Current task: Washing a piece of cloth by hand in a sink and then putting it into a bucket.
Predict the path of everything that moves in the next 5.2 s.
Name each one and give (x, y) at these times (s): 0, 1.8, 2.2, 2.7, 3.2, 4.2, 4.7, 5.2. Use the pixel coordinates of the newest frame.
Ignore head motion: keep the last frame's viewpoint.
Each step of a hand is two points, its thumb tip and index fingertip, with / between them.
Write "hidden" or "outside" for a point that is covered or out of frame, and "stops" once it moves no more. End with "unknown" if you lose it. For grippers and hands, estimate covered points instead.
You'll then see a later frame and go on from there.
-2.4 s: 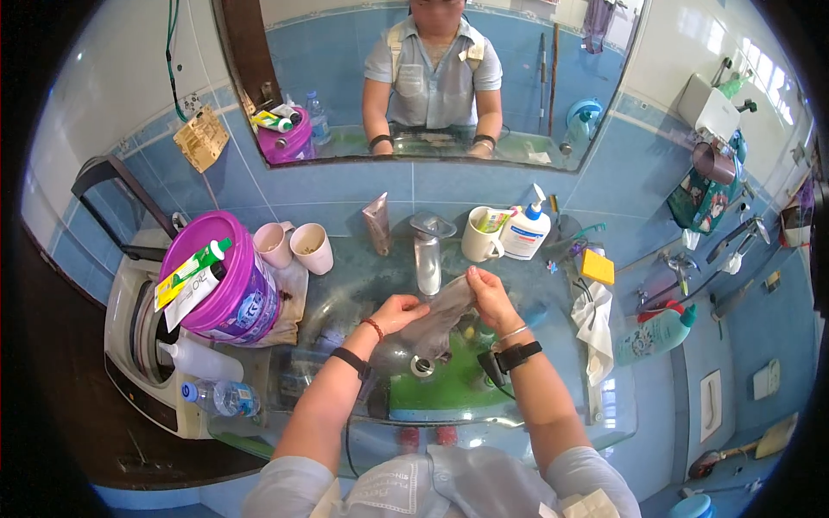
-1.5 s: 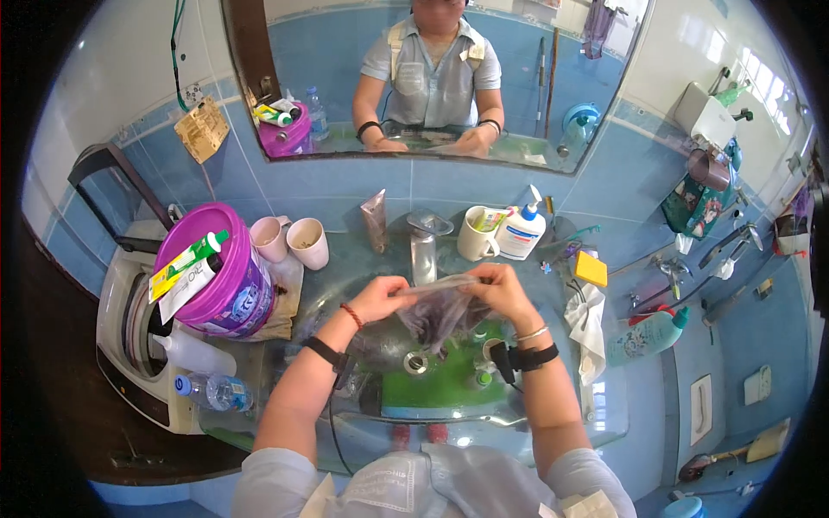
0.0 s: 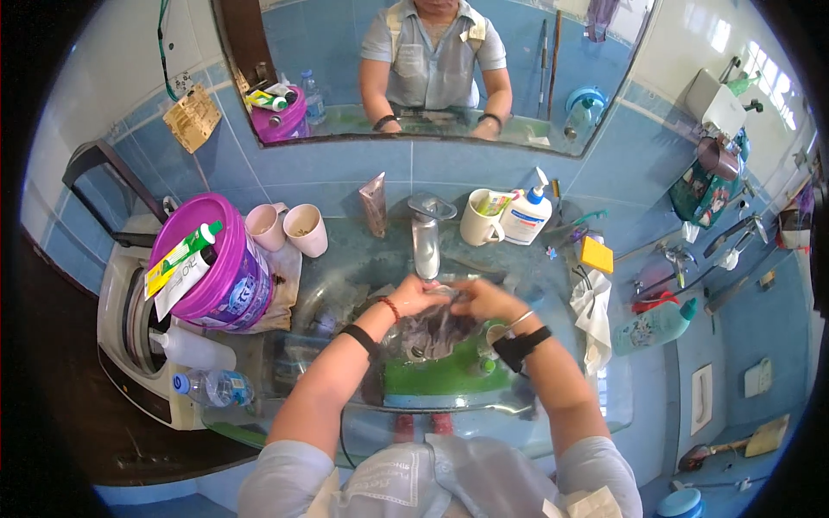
thin gray-purple cloth: (437, 322) (466, 287) (469, 288) (446, 313) (447, 315) (444, 310) (443, 307) (458, 320)
left hand: (451, 300)/(442, 299) (427, 303)/(426, 299) (429, 310)/(441, 293) (429, 306)/(434, 298) (436, 297)/(435, 295) (414, 277)/(419, 274) (416, 276)/(423, 277) (410, 278)/(430, 283)
right hand: (464, 304)/(461, 295) (501, 250)/(502, 257) (505, 248)/(507, 255) (453, 308)/(455, 296) (459, 307)/(451, 296) (469, 287)/(489, 272) (450, 289)/(442, 290) (419, 292)/(428, 300)

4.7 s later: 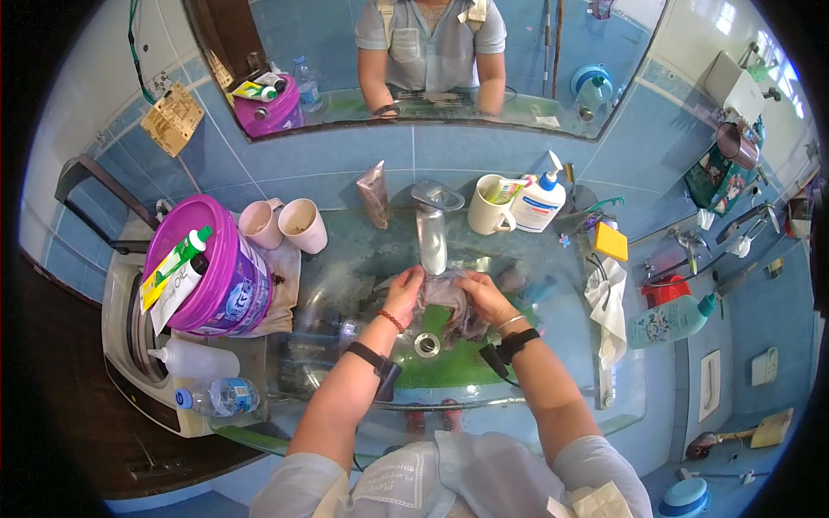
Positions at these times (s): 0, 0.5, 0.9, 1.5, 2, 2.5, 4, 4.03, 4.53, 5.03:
thin gray-purple cloth: (447, 300) (464, 313) (442, 317) (405, 295) (460, 290) (404, 296) (464, 299) (466, 301) (419, 313) hidden
left hand: (417, 269)/(425, 269) (411, 270)/(433, 275) (419, 268)/(439, 278) (407, 267)/(427, 274) (430, 288)/(433, 283) (427, 276)/(440, 283) (448, 298)/(450, 285) (451, 302)/(453, 287) (424, 278)/(430, 283) (451, 284)/(455, 284)
right hand: (453, 282)/(445, 283) (421, 287)/(431, 294) (431, 275)/(439, 284) (415, 286)/(424, 289) (457, 285)/(461, 275) (439, 286)/(445, 285) (478, 275)/(483, 281) (476, 278)/(485, 282) (427, 306)/(426, 297) (444, 277)/(448, 285)

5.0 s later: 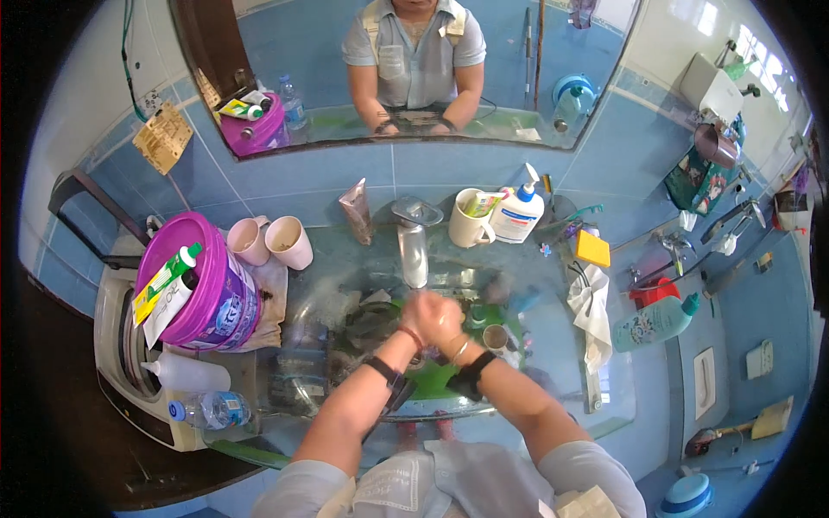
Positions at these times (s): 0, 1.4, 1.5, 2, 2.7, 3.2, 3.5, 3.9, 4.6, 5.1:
thin gray-purple cloth: hidden (377, 311) (370, 314) (392, 306) (406, 324) (413, 319) (409, 317) (388, 314) (412, 320) (394, 311)
left hand: (436, 296)/(441, 296) (351, 256)/(368, 276) (362, 271)/(368, 289) (340, 271)/(338, 280) (400, 288)/(404, 292) (394, 291)/(400, 296) (391, 293)/(399, 292) (377, 286)/(388, 285) (405, 318)/(406, 318) (384, 310)/(399, 293)
right hand: (430, 289)/(434, 298) (420, 317)/(425, 322) (390, 320)/(392, 320) (440, 278)/(434, 285) (421, 304)/(422, 301) (421, 291)/(422, 297) (423, 285)/(423, 279) (413, 299)/(413, 294) (425, 275)/(427, 291) (425, 280)/(427, 293)

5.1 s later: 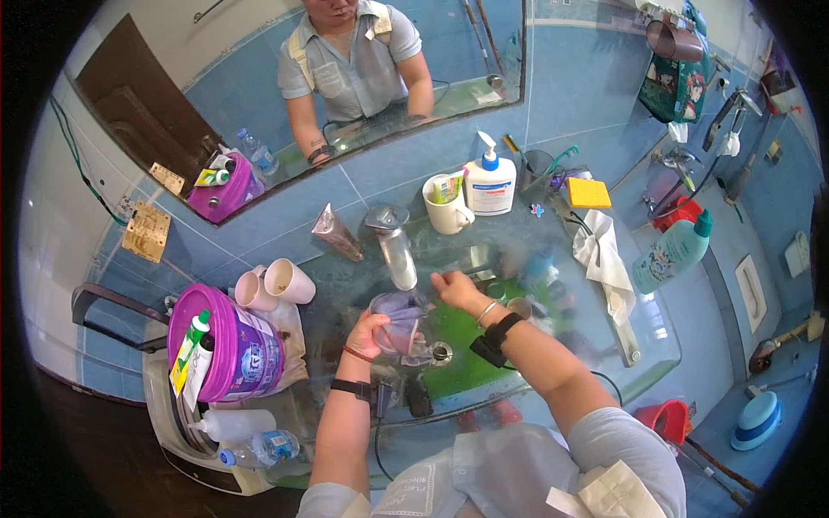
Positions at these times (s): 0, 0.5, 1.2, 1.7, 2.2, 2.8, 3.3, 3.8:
thin gray-purple cloth: (400, 319) (395, 316) (408, 304) (402, 306) (395, 308) (430, 343) hidden hidden
left hand: (386, 321)/(399, 300) (400, 305)/(417, 301) (410, 301)/(416, 299) (409, 299)/(419, 305) (391, 304)/(400, 309) (415, 296)/(426, 302) (411, 295)/(422, 296) (389, 302)/(405, 300)
right hand: (422, 280)/(431, 290) (382, 316)/(394, 320) (408, 290)/(410, 298) (410, 291)/(410, 298) (387, 313)/(392, 320) (418, 283)/(420, 293) (398, 301)/(402, 306) (391, 322)/(389, 313)

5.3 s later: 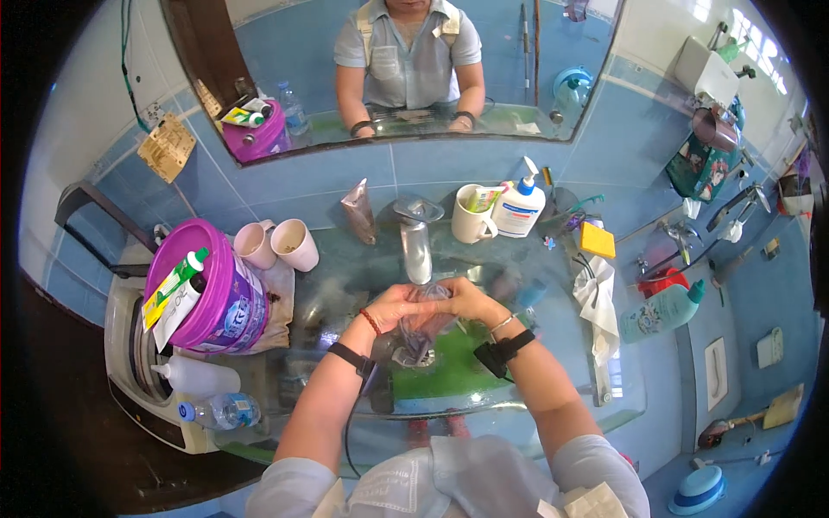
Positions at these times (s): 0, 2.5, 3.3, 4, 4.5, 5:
thin gray-purple cloth: (422, 321) (449, 296) (413, 303) (429, 308) (413, 303) (420, 296)
left hand: (431, 308)/(436, 295) (428, 307)/(423, 294) (410, 295)/(419, 301) (423, 293)/(440, 294) (398, 282)/(400, 281) (430, 294)/(425, 287)
right hand: (429, 307)/(430, 299) (453, 284)/(460, 276) (407, 292)/(416, 299) (442, 266)/(433, 280) (447, 276)/(426, 283) (437, 276)/(417, 286)

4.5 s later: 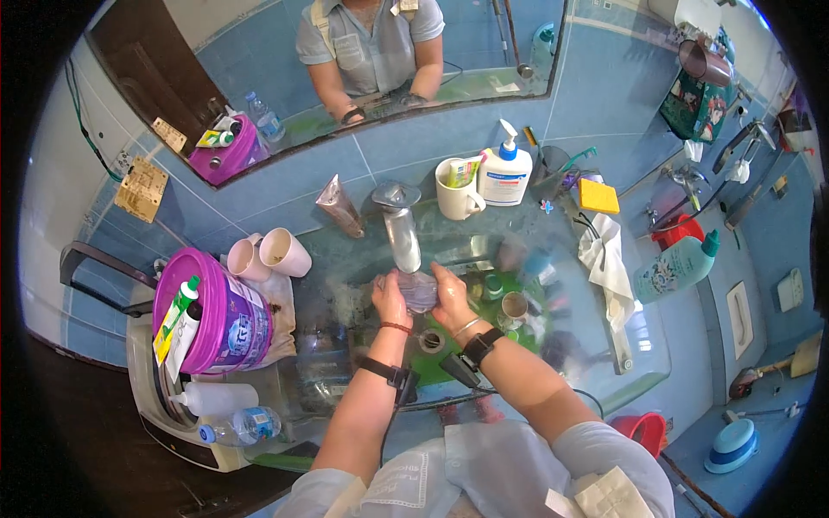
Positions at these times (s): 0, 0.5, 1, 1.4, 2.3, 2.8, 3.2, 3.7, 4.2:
thin gray-purple cloth: (416, 290) (421, 282) (417, 316) (414, 343) (380, 345) (362, 346) (380, 352) (391, 397) outside
chrome faucet lever: (395, 194) (395, 194) (395, 194) (395, 194) (395, 194) (397, 204) (403, 228) stops
left hand: (397, 271)/(400, 270) (431, 279)/(424, 273) (418, 293)/(433, 293) (443, 326)/(436, 336) (432, 320)/(424, 330) (361, 350)/(353, 324) (370, 348)/(375, 337) (355, 391)/(366, 374) outside/(227, 492)
right hand: (445, 258)/(426, 268) (435, 259)/(417, 273) (403, 329)/(398, 327) (395, 378)/(389, 369) (399, 382)/(387, 376) (425, 244)/(415, 208) (447, 327)/(422, 323) (421, 384)/(424, 373) (436, 498)/(437, 479)

